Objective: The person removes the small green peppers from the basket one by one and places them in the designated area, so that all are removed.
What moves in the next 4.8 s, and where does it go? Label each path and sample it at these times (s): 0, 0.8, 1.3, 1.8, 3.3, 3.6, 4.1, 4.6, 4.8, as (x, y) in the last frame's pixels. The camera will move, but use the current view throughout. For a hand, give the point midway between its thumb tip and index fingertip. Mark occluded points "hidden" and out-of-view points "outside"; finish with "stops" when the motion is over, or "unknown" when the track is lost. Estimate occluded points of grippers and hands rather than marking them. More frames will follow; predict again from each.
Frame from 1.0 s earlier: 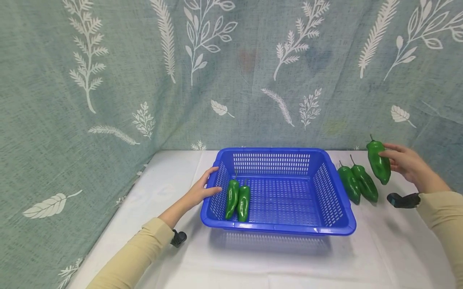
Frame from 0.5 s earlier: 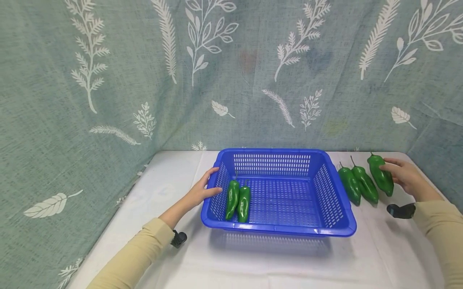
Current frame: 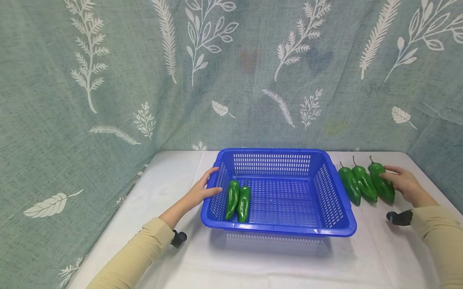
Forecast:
right hand: (375, 169) (372, 172) (374, 163) (363, 149) (302, 144) (286, 152) (267, 161) (253, 171) (249, 173)

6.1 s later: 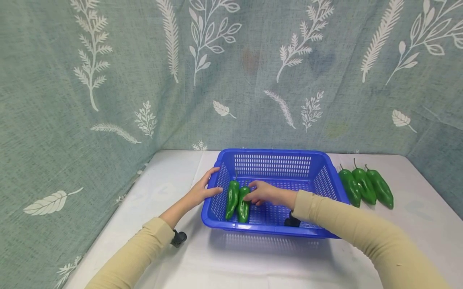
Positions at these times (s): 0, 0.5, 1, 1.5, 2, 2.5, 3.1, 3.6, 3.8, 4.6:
green pepper: (244, 205) (244, 205) (245, 205) (250, 203) (256, 198) (267, 189) (278, 182) (294, 169) (304, 163) (349, 149)
right hand: (238, 193) (235, 193) (234, 195) (241, 189) (247, 183) (259, 174) (270, 165) (286, 152) (296, 146) (342, 134)

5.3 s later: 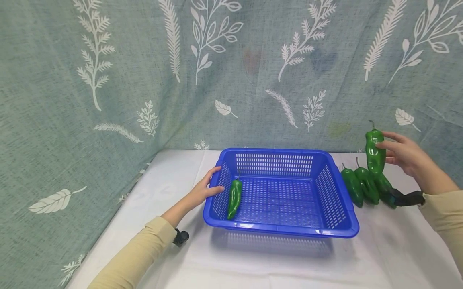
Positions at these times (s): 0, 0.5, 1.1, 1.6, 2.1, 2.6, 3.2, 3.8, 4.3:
green pepper: (375, 153) (389, 164) (400, 172) (401, 179) (400, 185) stops

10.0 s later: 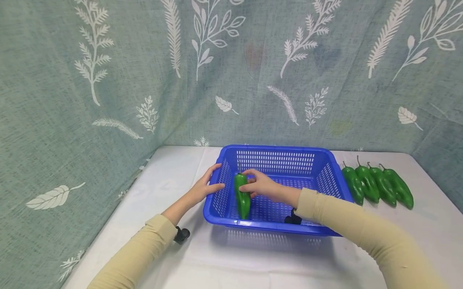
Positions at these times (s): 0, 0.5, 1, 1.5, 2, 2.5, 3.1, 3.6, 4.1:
green pepper: (242, 196) (259, 187) (277, 172) (302, 157) (334, 147) (362, 147) (391, 150) (407, 160) (416, 165)
right hand: (232, 181) (250, 170) (270, 156) (296, 141) (331, 132) (358, 129) (385, 133) (402, 141) (411, 151)

